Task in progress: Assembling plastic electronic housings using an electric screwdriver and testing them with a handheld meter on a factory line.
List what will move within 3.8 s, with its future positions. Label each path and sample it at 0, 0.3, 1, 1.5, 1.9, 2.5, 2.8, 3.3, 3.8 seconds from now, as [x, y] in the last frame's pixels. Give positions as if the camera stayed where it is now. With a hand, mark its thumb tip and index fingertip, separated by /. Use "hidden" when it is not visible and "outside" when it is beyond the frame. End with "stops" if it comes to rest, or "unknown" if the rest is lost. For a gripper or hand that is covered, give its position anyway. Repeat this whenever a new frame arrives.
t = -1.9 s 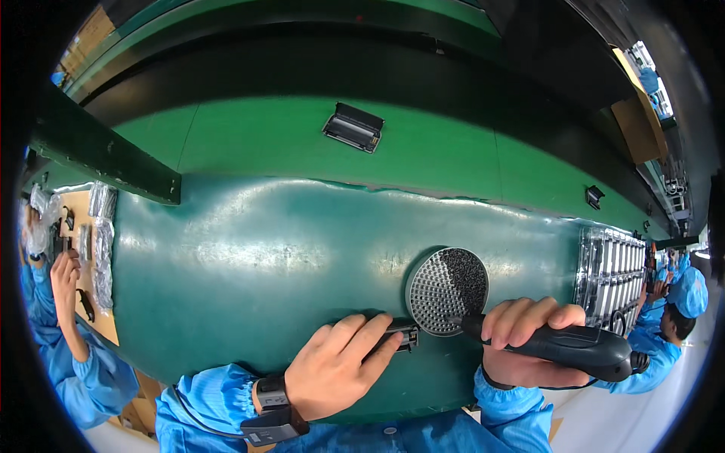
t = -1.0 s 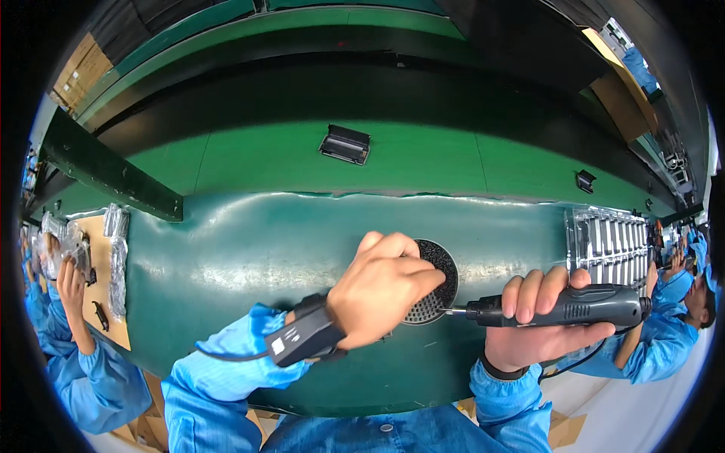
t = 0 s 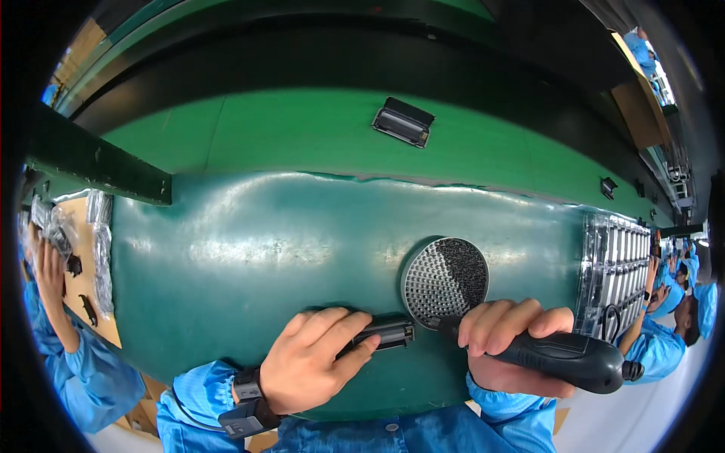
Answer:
black electric screwdriver: [546, 352] [532, 350] [457, 402] [449, 408] [453, 407] [506, 440] [500, 383] [502, 365] [488, 401]
oblong black plastic housing: [376, 334] [369, 333] [356, 333] [351, 335] [358, 333] [351, 361] [352, 349] stops
left hand: [361, 356]/[374, 342] [355, 356]/[366, 343] [348, 351]/[352, 343] [344, 351]/[340, 346] [347, 352]/[352, 344] [344, 378]/[350, 369] [343, 367]/[349, 356] [347, 369]/[356, 356] [343, 374]/[353, 361]
right hand: [572, 398]/[543, 324] [557, 400]/[527, 325] outside/[458, 404] outside/[449, 404] outside/[456, 400] outside/[520, 415] [522, 442]/[508, 354] [525, 427]/[507, 330] outside/[478, 366]

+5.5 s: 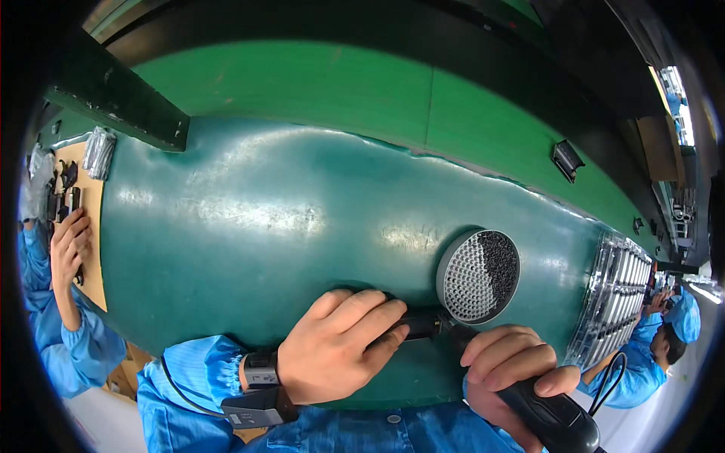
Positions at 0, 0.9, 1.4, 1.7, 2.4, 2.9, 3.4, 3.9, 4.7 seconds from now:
black electric screwdriver: [528, 394] [598, 379] [589, 391] [514, 452] outside outside [566, 405] [568, 320] [500, 403]
oblong black plastic housing: [406, 325] [423, 343] [415, 346] [387, 346] [352, 338] [363, 346] [393, 349] [417, 295] [381, 323]
left hand: [392, 343]/[400, 335] [397, 370]/[427, 326] [389, 368]/[412, 334] [362, 368]/[381, 337] [336, 359]/[346, 332] [344, 360]/[351, 336] [370, 368]/[388, 336] [392, 319]/[408, 284] [357, 343]/[378, 310]
right hand: outside/[558, 391] [596, 433]/[614, 346] [575, 450]/[600, 357] outside/[557, 443] outside outside outside/[597, 381] [581, 381]/[577, 298] outside/[545, 397]

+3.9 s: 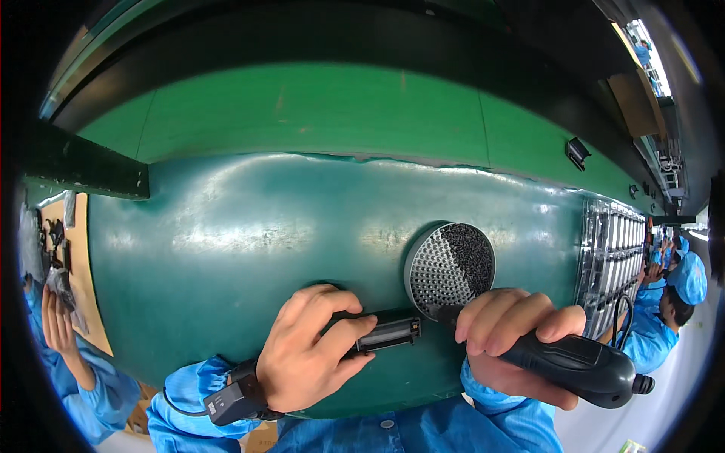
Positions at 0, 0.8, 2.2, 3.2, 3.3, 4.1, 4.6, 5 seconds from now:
black electric screwdriver: [546, 354] [466, 452] outside outside outside outside [674, 383] [664, 354]
oblong black plastic housing: [382, 333] [375, 352] [364, 352] [358, 354] [356, 352] [375, 353] [385, 415] [443, 447]
left hand: [362, 359]/[367, 325] [330, 385]/[339, 356] [313, 385]/[319, 362] [296, 374]/[300, 363] [294, 367]/[297, 355] [319, 396]/[328, 373] outside outside
right hand: [567, 416]/[555, 332] outside/[510, 452] outside outside outside outside unknown

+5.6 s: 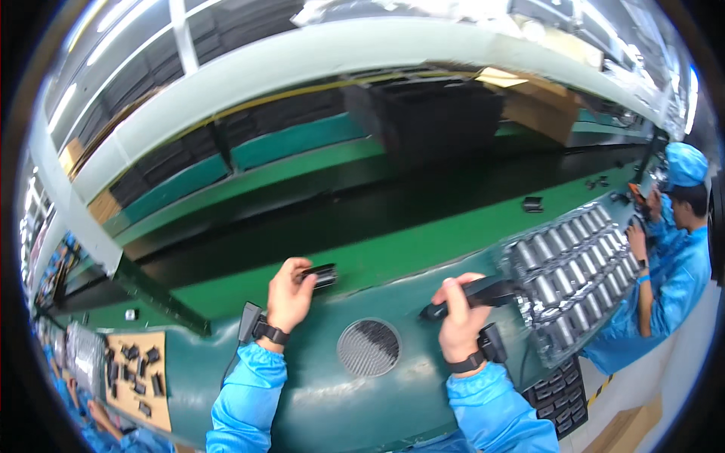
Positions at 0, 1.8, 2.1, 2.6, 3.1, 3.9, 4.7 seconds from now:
black electric screwdriver: [476, 298] [460, 291] [444, 312] [407, 369] [431, 371] [416, 360] [391, 362]
left hand: [316, 283]/[308, 265] [274, 321]/[259, 303] [242, 336]/[232, 318] [217, 391]/[215, 382] [229, 399]/[226, 389] [227, 383]/[224, 371] [222, 382]/[219, 371]
right hand: [449, 282]/[458, 280] [489, 256]/[472, 268] [469, 280]/[444, 292] [438, 351]/[415, 345] [460, 348]/[436, 341] [437, 338]/[412, 326] [413, 341]/[393, 326]

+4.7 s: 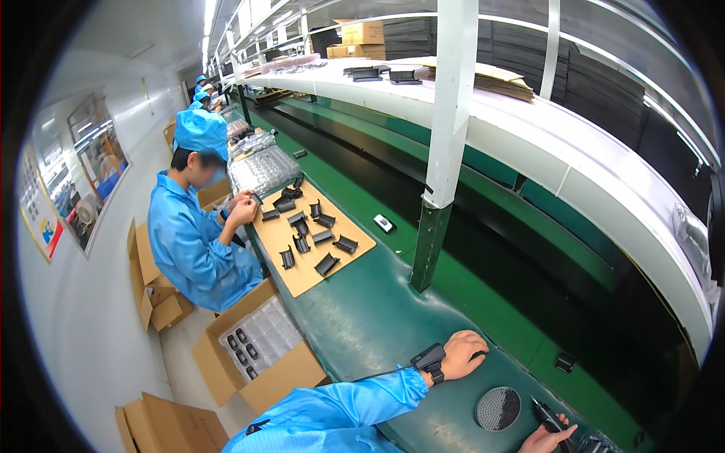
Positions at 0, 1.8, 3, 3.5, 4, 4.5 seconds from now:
black electric screwdriver: [553, 425] [555, 424] [553, 424] [555, 432] [564, 422] [575, 424]
black housing with glossy cover: [384, 223] [384, 223] [384, 223] [384, 223] [462, 250] [488, 259]
right hand: [576, 425]/[568, 411] [577, 426]/[568, 413] [576, 427]/[566, 414] [577, 428]/[569, 415] [586, 427]/[577, 419] [594, 422]/[584, 416]

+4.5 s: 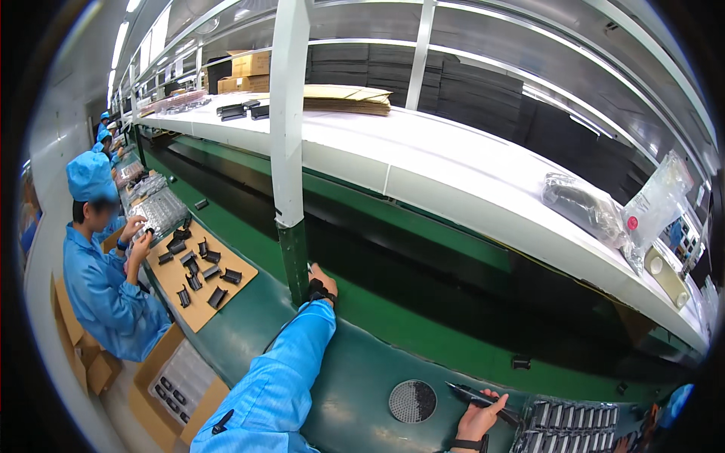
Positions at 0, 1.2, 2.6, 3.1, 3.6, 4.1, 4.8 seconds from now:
black electric screwdriver: [484, 402] [476, 371] [497, 327] [499, 326] [504, 330] [496, 330] [489, 330]
black housing with glossy cover: [310, 267] [437, 302] [479, 306] [480, 308] [486, 305] [478, 299] [471, 298]
left hand: [323, 279]/[316, 271] [423, 367]/[425, 320] [458, 337]/[460, 302] [460, 341]/[461, 302] [471, 353]/[468, 301] [462, 353]/[460, 300] [460, 344]/[463, 304]
right hand: [506, 396]/[492, 393] [474, 367]/[486, 361] [490, 326]/[495, 325] [493, 325]/[496, 324] [489, 323]/[499, 324] [485, 322]/[494, 324] [473, 325]/[482, 325]

